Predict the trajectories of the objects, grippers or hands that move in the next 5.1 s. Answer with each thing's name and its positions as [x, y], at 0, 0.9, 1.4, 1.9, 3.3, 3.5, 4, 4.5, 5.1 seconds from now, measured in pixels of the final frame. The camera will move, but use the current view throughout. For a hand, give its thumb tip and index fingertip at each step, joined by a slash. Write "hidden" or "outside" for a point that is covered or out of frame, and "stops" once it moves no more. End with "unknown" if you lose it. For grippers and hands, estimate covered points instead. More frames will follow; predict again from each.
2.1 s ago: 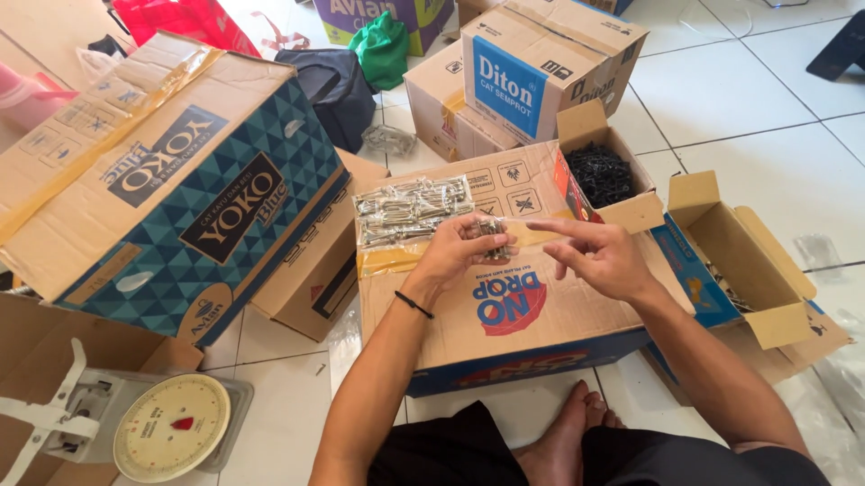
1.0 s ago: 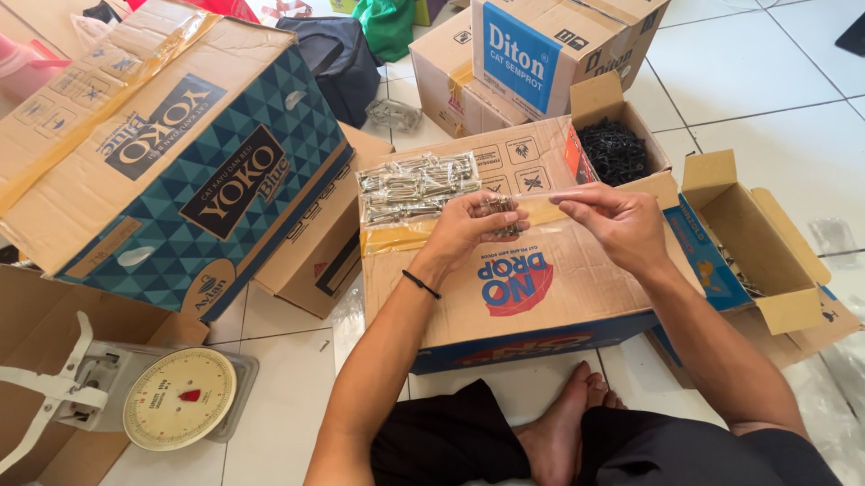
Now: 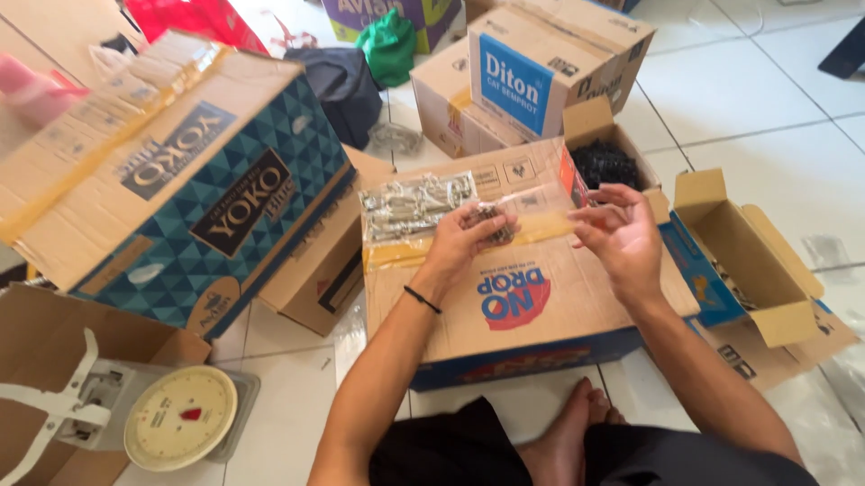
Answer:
small clear plastic bag of bolts: [500, 223] [550, 247] [547, 247] [555, 244] [501, 235] [493, 232] [497, 225] [500, 227] [505, 233]
long metal bolt: hidden hidden hidden hidden hidden hidden hidden [700, 205] [597, 215]
left hand: [505, 221]/[502, 210] [539, 250]/[530, 238] [535, 247]/[524, 243] [542, 263]/[534, 255] [485, 222]/[500, 221] [476, 220]/[499, 219] [478, 210]/[504, 214] [479, 210]/[505, 216] [483, 214]/[515, 218]
right hand: [575, 229]/[605, 187] [537, 248]/[541, 265] [536, 257]/[538, 263] [545, 251]/[552, 251] [753, 279]/[732, 278] [718, 290]/[729, 302] [724, 279]/[730, 296] [708, 219]/[707, 187] [602, 210]/[616, 197]

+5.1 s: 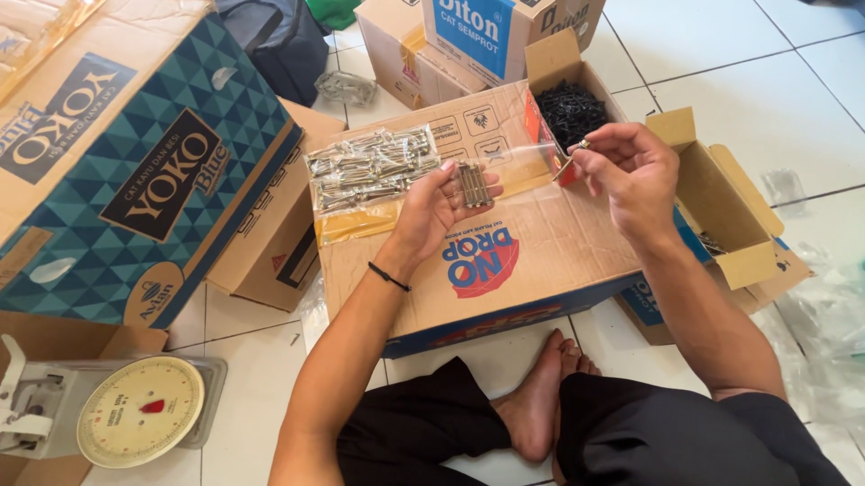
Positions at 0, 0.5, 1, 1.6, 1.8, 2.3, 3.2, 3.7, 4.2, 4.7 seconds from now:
small clear plastic bag of bolts: [474, 184] [479, 182] [479, 184] [485, 189] [489, 193] [498, 195] [491, 198] [489, 201] [479, 195] [478, 192]
long metal bolt: [570, 158] [579, 143] [531, 178] [507, 185] [509, 188] [517, 192] hidden hidden hidden hidden
left hand: [449, 165]/[484, 166] [452, 163]/[488, 165] [453, 163]/[489, 166] [467, 173]/[491, 171] [470, 177]/[495, 173] [474, 183]/[501, 179] [491, 195]/[499, 179] [498, 199]/[504, 185] [485, 186]/[493, 180] [485, 185]/[487, 179]
right hand: [576, 152]/[590, 137] [607, 139]/[606, 125] [569, 173]/[551, 154] [525, 226]/[507, 169] [519, 207]/[510, 175] [530, 186]/[525, 179] [538, 186]/[523, 185] [548, 196]/[530, 190] [725, 127]/[717, 127] [673, 210]/[677, 221]

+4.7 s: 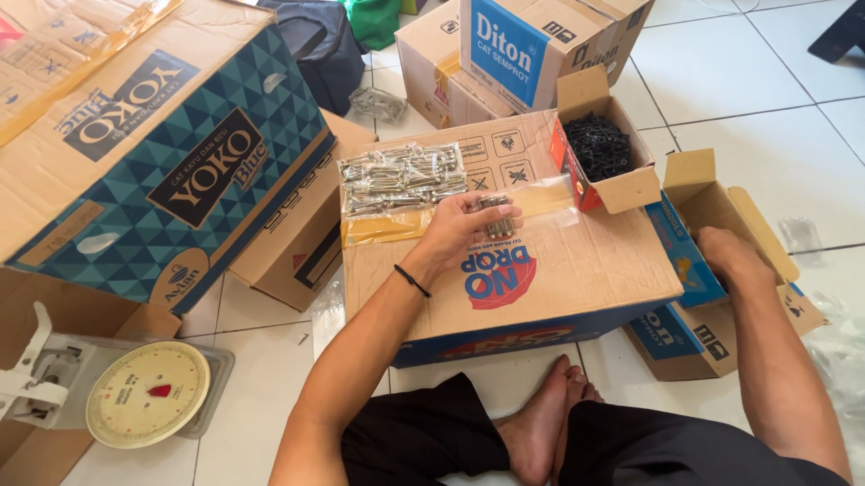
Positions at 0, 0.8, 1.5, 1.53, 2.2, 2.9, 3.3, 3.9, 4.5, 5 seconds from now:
small clear plastic bag of bolts: [500, 216] [504, 213] [493, 216] [491, 218] [496, 221] [482, 204] [484, 202] [484, 202] [487, 202] [491, 202]
long metal bolt: hidden [742, 214] [577, 236] [567, 247] [579, 207] [593, 161] [587, 160] [577, 167] [603, 126] [544, 188]
left hand: [508, 210]/[510, 204] [510, 215]/[517, 196] [497, 218]/[504, 202] [498, 219]/[504, 201] [483, 229]/[508, 202] [489, 205]/[492, 183] [493, 204]/[493, 184] [489, 202]/[493, 181] [484, 192]/[491, 181] [474, 183]/[498, 183]
right hand: [689, 252]/[692, 263] [736, 223]/[742, 219] [583, 250]/[534, 209] [574, 258]/[525, 217] [556, 274]/[500, 229] [601, 177]/[593, 158] [588, 158]/[595, 134] [585, 152]/[597, 150] [593, 146]/[598, 140] [553, 170]/[550, 173]

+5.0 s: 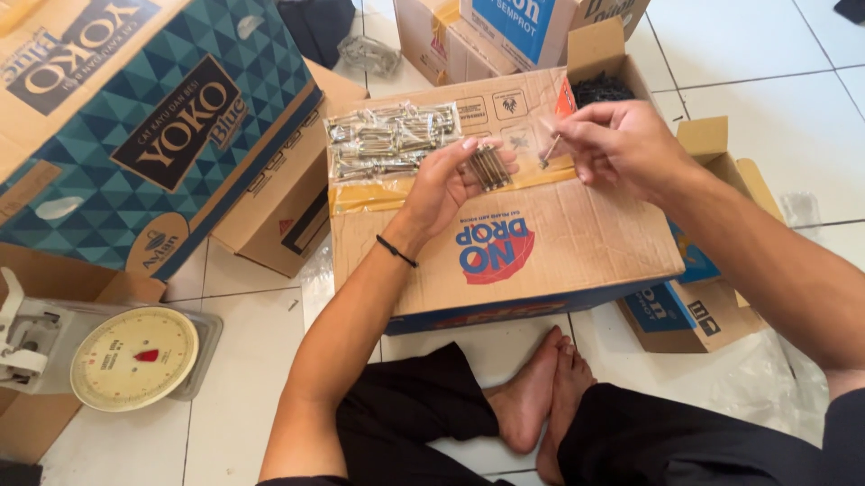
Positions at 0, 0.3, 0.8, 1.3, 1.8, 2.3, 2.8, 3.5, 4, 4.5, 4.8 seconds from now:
small clear plastic bag of bolts: [492, 163] [496, 173] [500, 178] [499, 177] [502, 171] [493, 175] [487, 183] [479, 171] stops
long metal bolt: [551, 149] [535, 172] [529, 176] [522, 167] hidden hidden hidden hidden hidden hidden hidden
left hand: [474, 141]/[501, 142] [479, 147]/[505, 151] [485, 154]/[512, 153] [496, 175]/[503, 151] [494, 169]/[496, 147] [497, 166]/[500, 152] [489, 173]/[495, 165] [484, 155]/[486, 148] stops
right hand: [563, 128]/[559, 132] [552, 153]/[535, 145] [545, 164]/[538, 149] [552, 156]/[536, 147] [554, 132]/[543, 134] [560, 160]/[548, 160] [762, 189]/[728, 184] [674, 221]/[681, 235] [688, 208]/[697, 216] [674, 203]/[686, 211] [652, 206]/[665, 214]

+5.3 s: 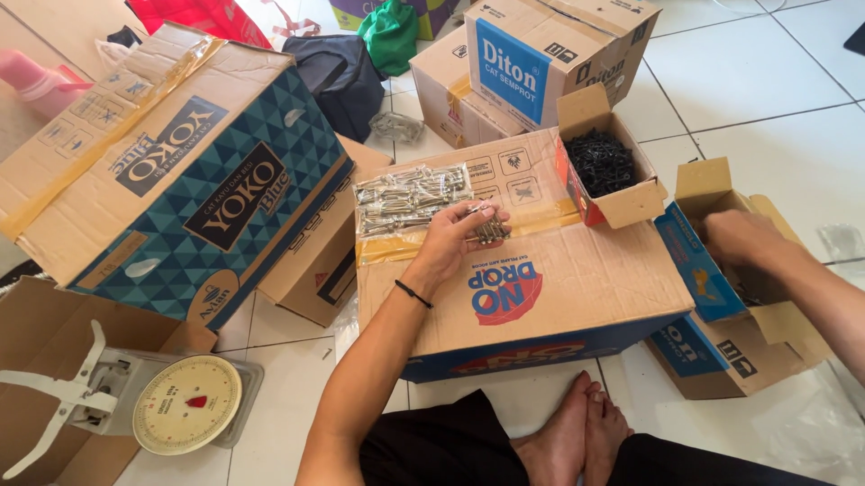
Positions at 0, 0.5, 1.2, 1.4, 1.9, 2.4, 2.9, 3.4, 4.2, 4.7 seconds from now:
small clear plastic bag of bolts: [489, 225] [490, 225] [493, 225] [495, 226] [499, 228] [501, 228] [505, 227] [506, 228] [513, 228] [511, 222]
long metal bolt: hidden [706, 163] [585, 193] [575, 202] [558, 217] [534, 226] [537, 223] [540, 223] hidden hidden
left hand: [492, 211]/[497, 206] [489, 208]/[498, 208] [484, 204]/[502, 205] [485, 205]/[503, 207] [487, 209]/[507, 209] [489, 208]/[510, 205] [493, 210]/[513, 204] [495, 211]/[512, 210] [515, 228]/[510, 209] [519, 234]/[507, 204]
right hand: [706, 243]/[720, 257] [715, 158]/[718, 162] [595, 191]/[605, 170] [584, 195]/[594, 180] [574, 202]/[568, 198] [563, 202]/[555, 196] [557, 204]/[572, 192] [562, 199]/[563, 185] [550, 209]/[544, 180] [546, 219]/[534, 188]

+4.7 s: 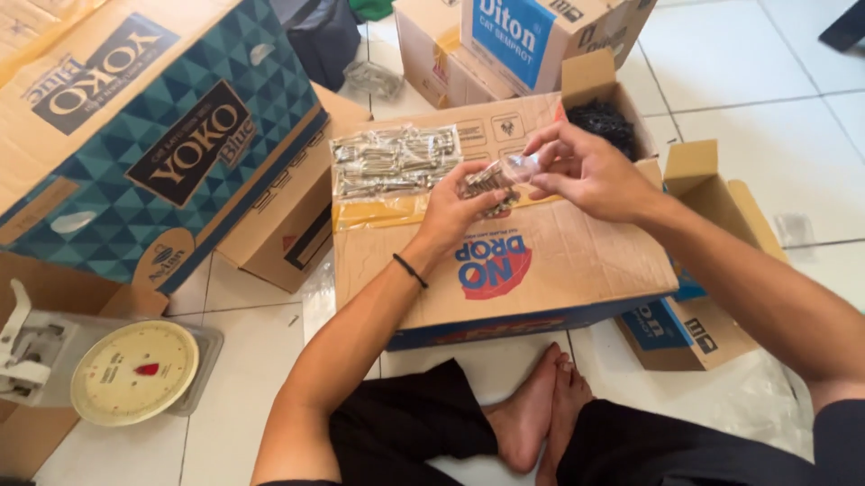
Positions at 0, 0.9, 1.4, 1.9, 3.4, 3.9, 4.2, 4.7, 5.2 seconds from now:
small clear plastic bag of bolts: [497, 182] [512, 194] [504, 182] [510, 187] [510, 184] [508, 182] [489, 177] [459, 120] [484, 135]
left hand: [504, 195]/[493, 164] [505, 194]/[500, 184] [494, 173]/[490, 160] [502, 179]/[495, 165] [505, 185]/[499, 177] [512, 189]/[500, 180] [487, 176]/[480, 172] [466, 118]/[457, 120] [481, 127]/[479, 114]
right hand: [536, 180]/[527, 146] [555, 144]/[564, 126] [518, 185]/[519, 172] [525, 180]/[523, 163] [516, 191]/[521, 161] [510, 198]/[513, 183] [509, 216]/[511, 197] [504, 222]/[499, 208] [505, 227]/[499, 215]

